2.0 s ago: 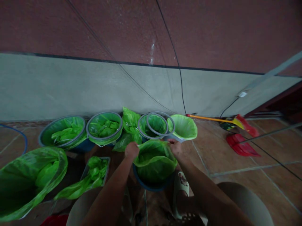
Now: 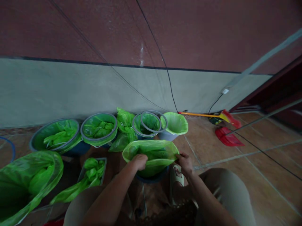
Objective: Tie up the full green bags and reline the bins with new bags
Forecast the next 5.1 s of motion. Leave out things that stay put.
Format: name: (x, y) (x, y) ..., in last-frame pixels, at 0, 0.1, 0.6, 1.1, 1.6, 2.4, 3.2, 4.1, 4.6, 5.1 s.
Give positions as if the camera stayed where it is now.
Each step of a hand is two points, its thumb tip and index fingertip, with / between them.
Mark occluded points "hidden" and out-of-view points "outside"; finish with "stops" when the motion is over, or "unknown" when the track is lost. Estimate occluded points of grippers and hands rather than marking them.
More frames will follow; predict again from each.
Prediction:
left hand: (144, 165)/(147, 164) (142, 170)/(144, 172) (142, 175)/(144, 179) (144, 178)/(145, 177) (136, 145)/(136, 144) (154, 132)/(153, 132) (161, 132)/(162, 140) (161, 153)/(160, 158) (166, 153)/(168, 155) (157, 141)/(156, 147)
right hand: (175, 154)/(175, 154) (176, 153)/(177, 154) (179, 164)/(171, 156) (173, 168)/(168, 169) (167, 164)/(165, 167) (168, 127)/(163, 131) (163, 125)/(163, 131) (168, 125)/(166, 122) (160, 129)/(157, 127) (158, 143)/(159, 144)

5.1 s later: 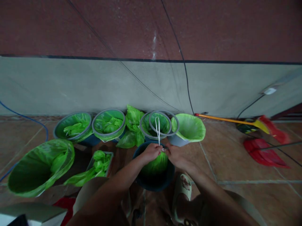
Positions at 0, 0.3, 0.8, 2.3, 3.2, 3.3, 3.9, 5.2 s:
left hand: (162, 147)/(160, 154) (161, 150)/(160, 155) (158, 156)/(162, 155) (151, 146)/(150, 147) (163, 152)/(162, 152) (163, 150)/(162, 153) (159, 148)/(159, 147) (155, 148)/(157, 151)
right hand: (163, 149)/(163, 151) (162, 156)/(164, 162) (158, 159)/(160, 157) unknown

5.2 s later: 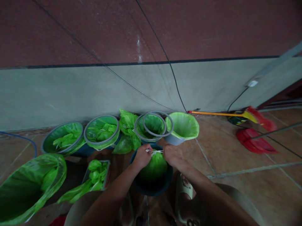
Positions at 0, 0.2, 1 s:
green bag with white drawstring: (154, 166) (153, 166) (148, 172)
right hand: (163, 152)/(162, 154) (167, 153)/(166, 155) (155, 169)/(150, 153)

